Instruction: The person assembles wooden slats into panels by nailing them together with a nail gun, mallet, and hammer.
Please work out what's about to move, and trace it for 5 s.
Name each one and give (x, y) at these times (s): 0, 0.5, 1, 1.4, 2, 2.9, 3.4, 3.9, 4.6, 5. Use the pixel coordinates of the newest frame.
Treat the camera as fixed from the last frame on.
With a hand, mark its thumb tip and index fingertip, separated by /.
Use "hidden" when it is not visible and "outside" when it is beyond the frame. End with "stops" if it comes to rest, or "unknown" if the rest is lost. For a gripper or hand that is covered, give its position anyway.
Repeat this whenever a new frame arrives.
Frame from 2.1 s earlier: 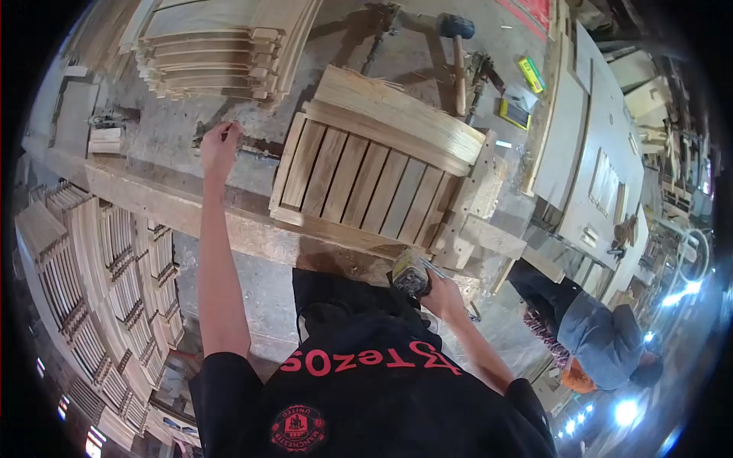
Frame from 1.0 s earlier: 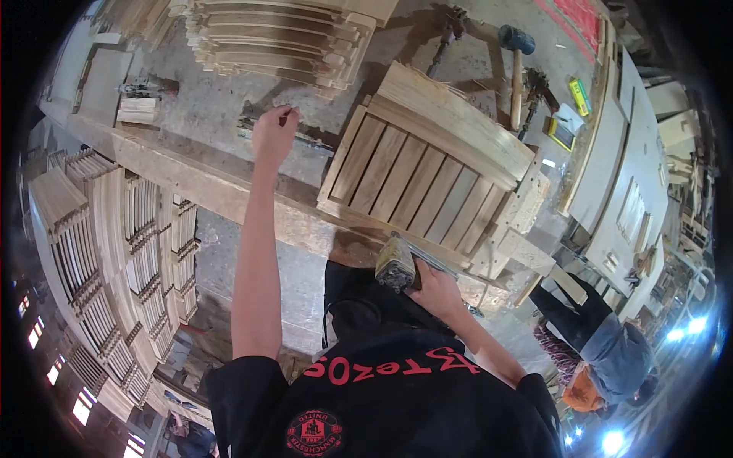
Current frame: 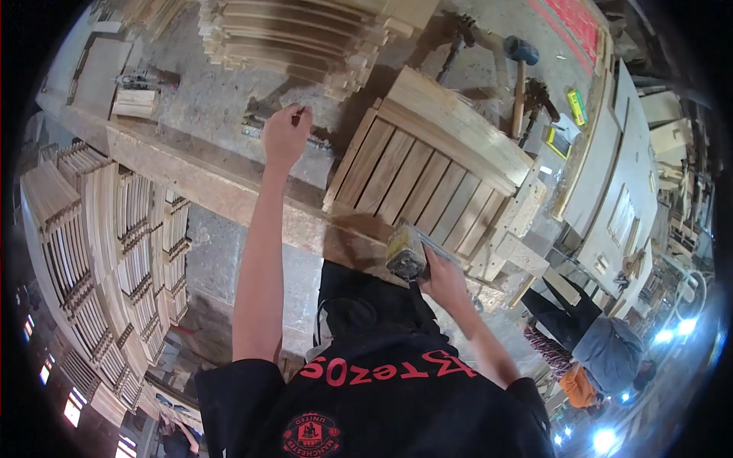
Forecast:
pneumatic nail gun: (410, 254) (400, 251) (404, 271) (435, 280) (446, 281) (525, 258) (528, 261) stops
narrow wooden spacer strip: (349, 156) (349, 156) (349, 156) (349, 156) (349, 156) (349, 156) (349, 156) (349, 156) (349, 156) (352, 141)
red-handled toggle clamp: (284, 129) (282, 132) (282, 130) (279, 128) (287, 128) (255, 118) stops
left hand: (308, 110)/(305, 115) (309, 108)/(303, 113) (310, 109)/(304, 110) (308, 110)/(303, 113) (307, 108)/(305, 115) (230, 157)/(209, 144) (459, 40)/(477, 58) outside (558, 73)/(545, 84) (340, 179)/(330, 176)
right hand: (418, 278)/(427, 246) (422, 272)/(414, 241) (420, 295)/(423, 261) (438, 303)/(448, 279) (448, 302)/(458, 280) (532, 263)/(532, 266) (649, 116)/(624, 82) (485, 184)/(480, 181) (482, 151)/(500, 143) (502, 177)/(511, 170)

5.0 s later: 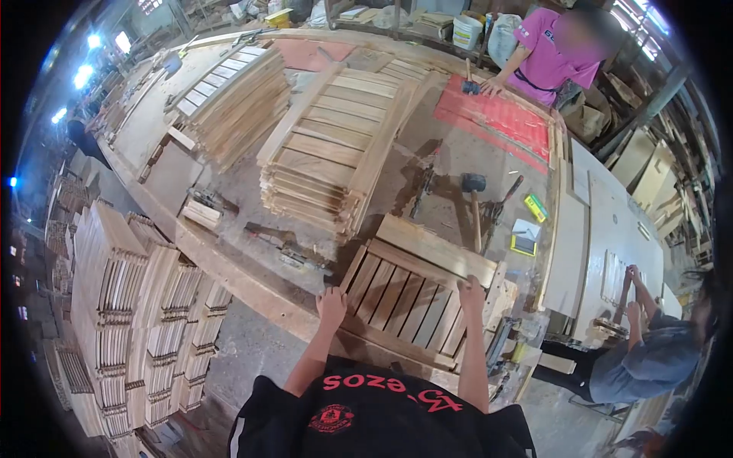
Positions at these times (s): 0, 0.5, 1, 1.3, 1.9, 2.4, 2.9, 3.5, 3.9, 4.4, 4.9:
slatted wooden panel: (407, 307) (414, 298) (438, 299) (401, 290) (223, 91) (216, 73) (218, 77) (220, 78) (217, 79) (222, 72) (222, 72)
left hand: (343, 295)/(336, 293) (374, 303)/(347, 288) (402, 319)/(391, 317) (321, 305)/(319, 304) (155, 148)/(168, 142) (182, 85)/(167, 81) (202, 104)/(198, 96) (201, 109)/(201, 96) (191, 122)/(182, 111) (274, 286)/(277, 284) (338, 294)/(328, 282)
right hand: (460, 281)/(470, 276) (444, 343)/(454, 342) (454, 327)/(457, 330) (445, 324)/(449, 324) (179, 152)/(191, 128) (266, 241)/(278, 238) (306, 256)/(315, 253) (307, 256)/(318, 259) (321, 272)/(342, 273) (333, 265)/(356, 268) (329, 266)/(346, 274)

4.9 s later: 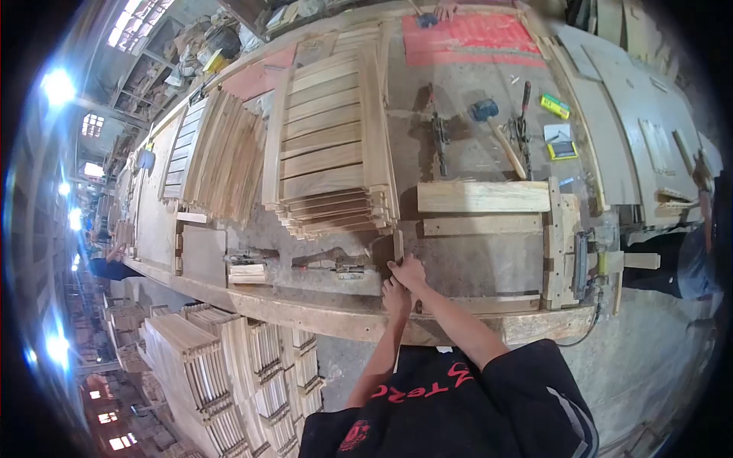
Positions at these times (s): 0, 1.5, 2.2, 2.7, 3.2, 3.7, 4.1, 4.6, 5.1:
slatted wooden panel: (326, 126) (370, 190) (458, 270) (472, 259) (481, 262) stops
narrow wooden spacer strip: (399, 252) hidden hidden hidden (402, 257) (413, 261) stops
red-handled toggle clamp: (341, 267) (341, 267) (341, 267) (341, 267) (341, 267) (341, 267) (341, 267) (332, 265) (365, 257)
left hand: (409, 285)/(394, 278) (319, 269)/(344, 247) (390, 259)/(400, 271) (422, 251)/(419, 261) (410, 283)/(401, 280) (417, 291)/(406, 292) (334, 264)/(334, 268) (274, 268)/(288, 260) (371, 271)/(365, 275)
right hand: (387, 264)/(407, 262) (414, 261)/(427, 254) (471, 313)/(476, 302) (495, 304)/(499, 302) (490, 304)/(495, 300) (488, 304)/(495, 296) stops

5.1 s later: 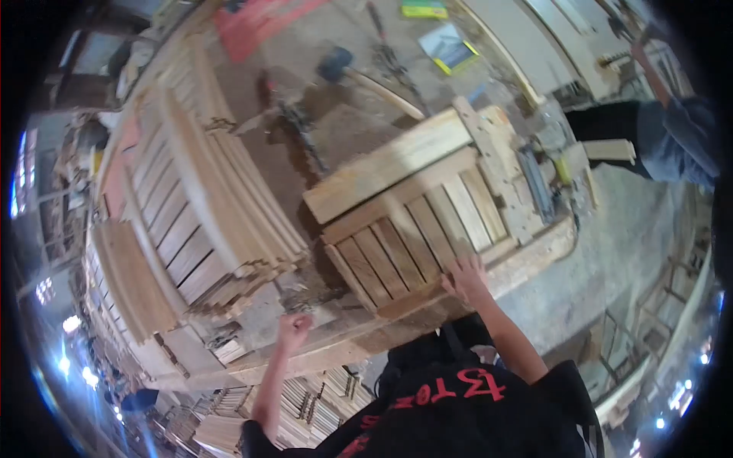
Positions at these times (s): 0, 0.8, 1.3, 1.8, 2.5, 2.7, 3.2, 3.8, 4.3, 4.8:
pneumatic nail gun: (547, 174) (547, 174) (547, 174) (547, 174) (547, 174) (547, 174) (547, 167) (504, 191) (497, 191) (456, 209)
red-handled toggle clamp: (298, 307) (310, 296) (281, 249) hidden hidden hidden (302, 298) stops
red-handled toggle clamp: (291, 118) (291, 118) (291, 118) (288, 110) (292, 135) (299, 133) stops
red-handled toggle clamp: (387, 57) (387, 57) (387, 57) (399, 65) stops
left hand: (311, 316)/(309, 321) (320, 300)/(320, 309) (278, 88)/(281, 94) (237, 57)/(250, 76) (284, 149)/(287, 149) (299, 145)/(299, 144) (307, 308)/(307, 315) (301, 294)/(303, 296) stops
right hand: (446, 278)/(452, 265) (445, 274)/(453, 264) outside (375, 27)/(386, 40) (398, 54)/(407, 74) (402, 55)/(404, 66) (554, 169)/(567, 154) (497, 184)/(499, 186) (488, 190)/(489, 190) (446, 210)/(454, 214)

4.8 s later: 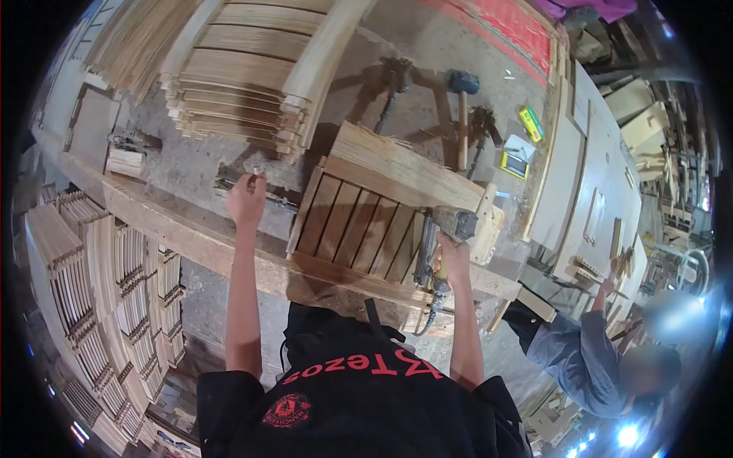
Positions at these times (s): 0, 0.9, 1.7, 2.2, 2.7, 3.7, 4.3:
pneumatic nail gun: (444, 240) (383, 223) (523, 320) (569, 327) (559, 312) (496, 309) (503, 314)
strip of nails: hidden hidden hidden hidden hidden (515, 187) (440, 270)
left hand: (262, 174)/(257, 179) (262, 178)/(258, 183) (448, 345)/(460, 343) (503, 347)/(507, 346) (451, 335)/(444, 330) (519, 197)/(515, 191) (439, 277)/(431, 279)
right hand: (438, 234)/(438, 242) (379, 223)/(384, 228) (545, 326)/(523, 311) (584, 332)/(570, 317) (568, 303)/(562, 305) (491, 308)/(487, 314) (496, 310)/(494, 316)

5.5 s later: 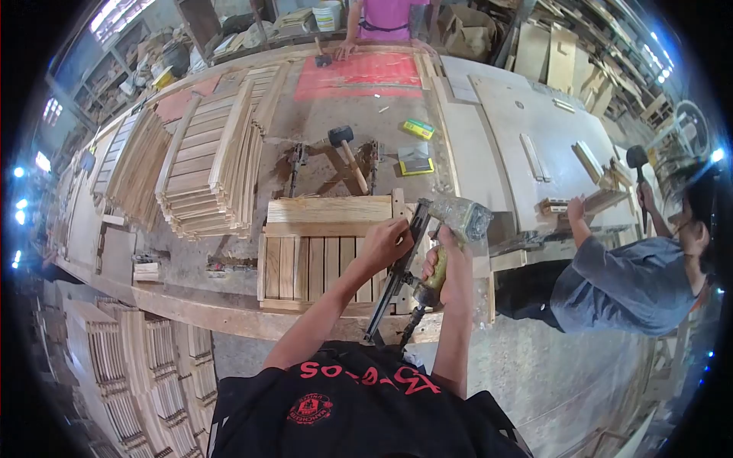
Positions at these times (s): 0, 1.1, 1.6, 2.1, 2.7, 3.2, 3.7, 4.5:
pneumatic nail gun: (435, 243) (426, 259) (437, 262) (423, 273) (414, 262) (410, 263) (411, 259) (293, 240)
left hand: (409, 234)/(402, 234) (406, 246)/(398, 253) (373, 277)/(367, 267) (365, 264)/(390, 270) (389, 260)/(410, 263) (383, 256)/(404, 264) (391, 263)/(397, 267) (228, 249)/(226, 252)
right hand: (445, 227)/(437, 237) (439, 246)/(434, 254) (461, 255)/(443, 255) (453, 260)/(432, 259) (421, 282)/(420, 293) (408, 288)/(407, 293) (437, 260)/(426, 265) (288, 235)/(295, 241)

